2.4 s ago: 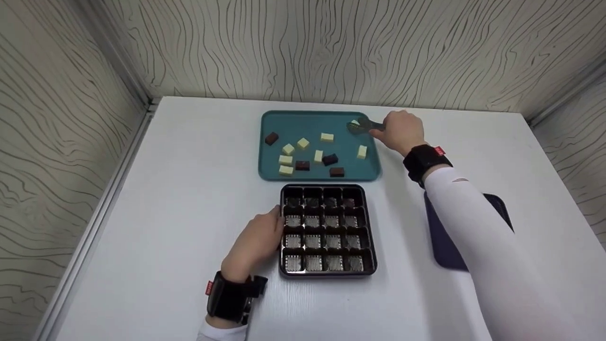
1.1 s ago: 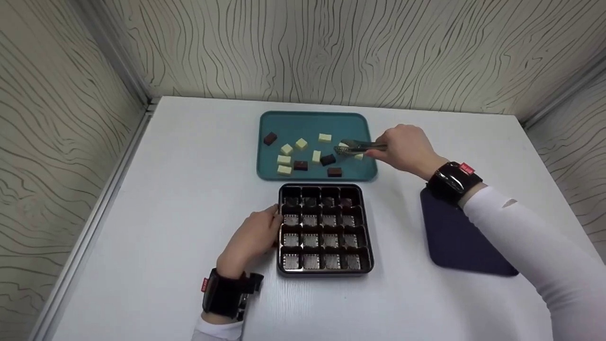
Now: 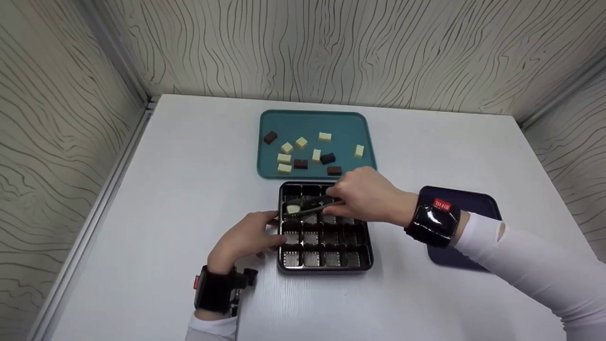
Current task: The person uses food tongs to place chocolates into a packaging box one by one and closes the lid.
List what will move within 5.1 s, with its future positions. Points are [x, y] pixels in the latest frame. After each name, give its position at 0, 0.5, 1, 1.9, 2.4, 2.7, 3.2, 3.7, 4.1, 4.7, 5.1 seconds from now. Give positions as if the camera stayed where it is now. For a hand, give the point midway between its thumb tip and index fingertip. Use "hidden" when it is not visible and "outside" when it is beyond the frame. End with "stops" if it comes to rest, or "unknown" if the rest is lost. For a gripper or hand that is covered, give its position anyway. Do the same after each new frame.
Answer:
teal food tongs: [317, 206] [315, 205] [343, 170] [386, 145] [376, 149] [367, 151] [366, 153] [368, 152] [351, 179] [332, 203] [326, 204]
white chocolate piece: [359, 151] [359, 151] [359, 151] [359, 151] [358, 151] [348, 152] [346, 152] [345, 150] [321, 183] [311, 212] [309, 214]
right hand: [343, 217] [341, 215] [364, 185] [402, 164] [394, 167] [383, 168] [384, 171] [385, 170] [376, 194] [358, 212] [352, 211]

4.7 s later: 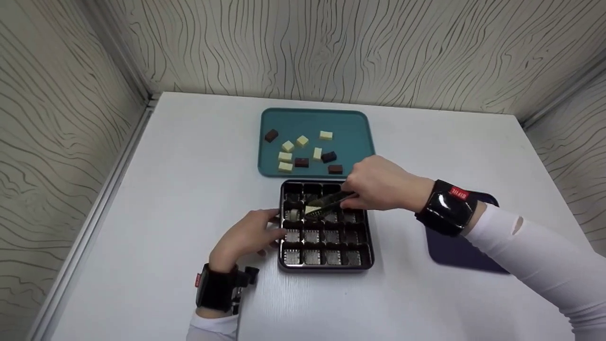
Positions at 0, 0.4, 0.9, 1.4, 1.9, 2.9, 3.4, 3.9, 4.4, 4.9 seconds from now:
teal food tongs: [333, 202] [327, 203] [318, 206] [325, 198] [353, 155] [320, 140] [317, 140] [320, 140] [347, 164] [366, 203]
white chocolate piece: [302, 140] [302, 140] [302, 140] [302, 140] [302, 140] [302, 140] [302, 140] [303, 139] [321, 165] [335, 207]
right hand: [360, 211] [353, 210] [343, 211] [352, 204] [377, 172] [340, 152] [335, 151] [339, 153] [371, 182] [389, 218]

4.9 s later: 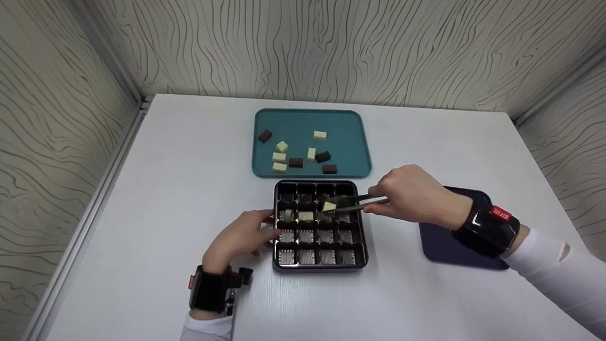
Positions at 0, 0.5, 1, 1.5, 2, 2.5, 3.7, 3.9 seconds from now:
teal food tongs: [359, 203] [347, 204] [339, 203] [342, 193] [342, 153] [308, 142] [299, 142] [317, 138]
white chocolate piece: [281, 146] [281, 146] [281, 146] [281, 146] [281, 146] [281, 146] [285, 141] [297, 139]
right hand: [382, 216] [371, 215] [366, 209] [369, 202] [364, 171] [328, 156] [318, 153] [337, 154]

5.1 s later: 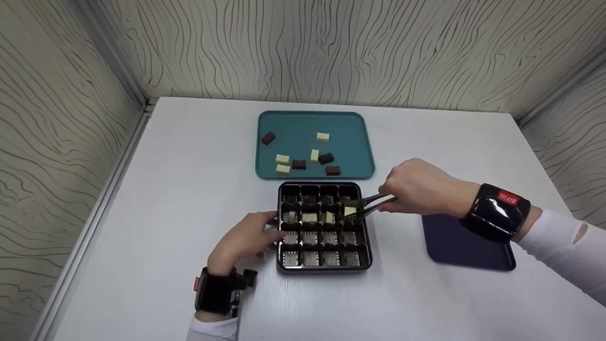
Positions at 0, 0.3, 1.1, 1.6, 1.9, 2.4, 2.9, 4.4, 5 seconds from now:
teal food tongs: [371, 204] [364, 206] [364, 204] [380, 174] [374, 160] [359, 164] [353, 163] [331, 210] [312, 222]
brown chocolate piece: [332, 170] [332, 170] [332, 170] [332, 170] [332, 170] [332, 170] [333, 167] [303, 214] [290, 230]
left hand: [290, 232] [290, 232] [292, 233] [291, 233] [291, 232] [290, 232] [290, 232] [290, 219] [290, 218]
right hand: [395, 215] [389, 215] [390, 212] [400, 188] [393, 175] [377, 178] [374, 179] [359, 222] [336, 232]

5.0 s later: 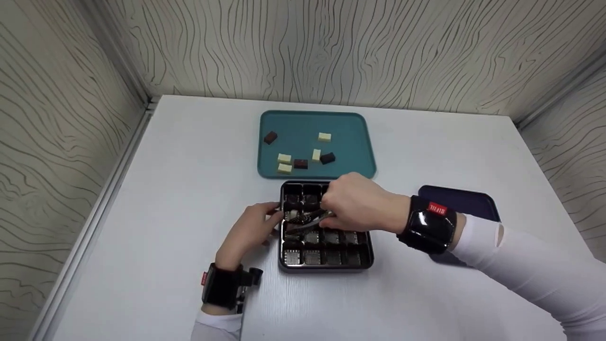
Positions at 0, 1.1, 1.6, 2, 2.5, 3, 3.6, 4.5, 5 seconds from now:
teal food tongs: [314, 221] [296, 226] [334, 197] [354, 166] [330, 159] [318, 159] [330, 160] [337, 223] [324, 228]
brown chocolate piece: [300, 164] [300, 164] [300, 164] [300, 164] [300, 164] [300, 163] [307, 162] [311, 231] [310, 233]
right hand: [338, 230] [315, 230] [363, 208] [376, 181] [347, 173] [336, 172] [349, 176] [363, 235] [354, 234]

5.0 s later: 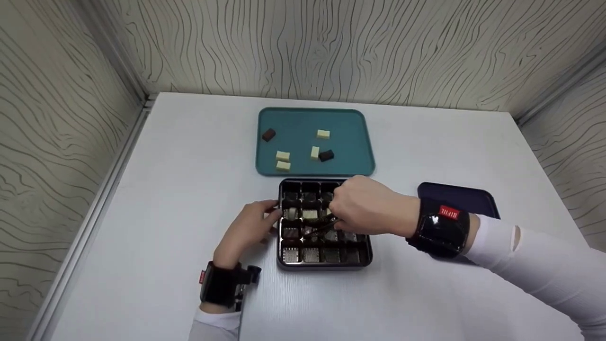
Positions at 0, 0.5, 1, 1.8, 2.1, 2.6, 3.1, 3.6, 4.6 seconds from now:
teal food tongs: [323, 226] [312, 228] [318, 219] [363, 152] [352, 149] [345, 152] [344, 153] [357, 161] [358, 219]
dark chocolate piece: [326, 155] [326, 155] [326, 155] [326, 155] [326, 155] [324, 157] [323, 160] [329, 165] [332, 227]
right hand: [353, 231] [322, 219] [345, 225] [379, 168] [373, 164] [366, 164] [365, 166] [375, 174] [382, 229]

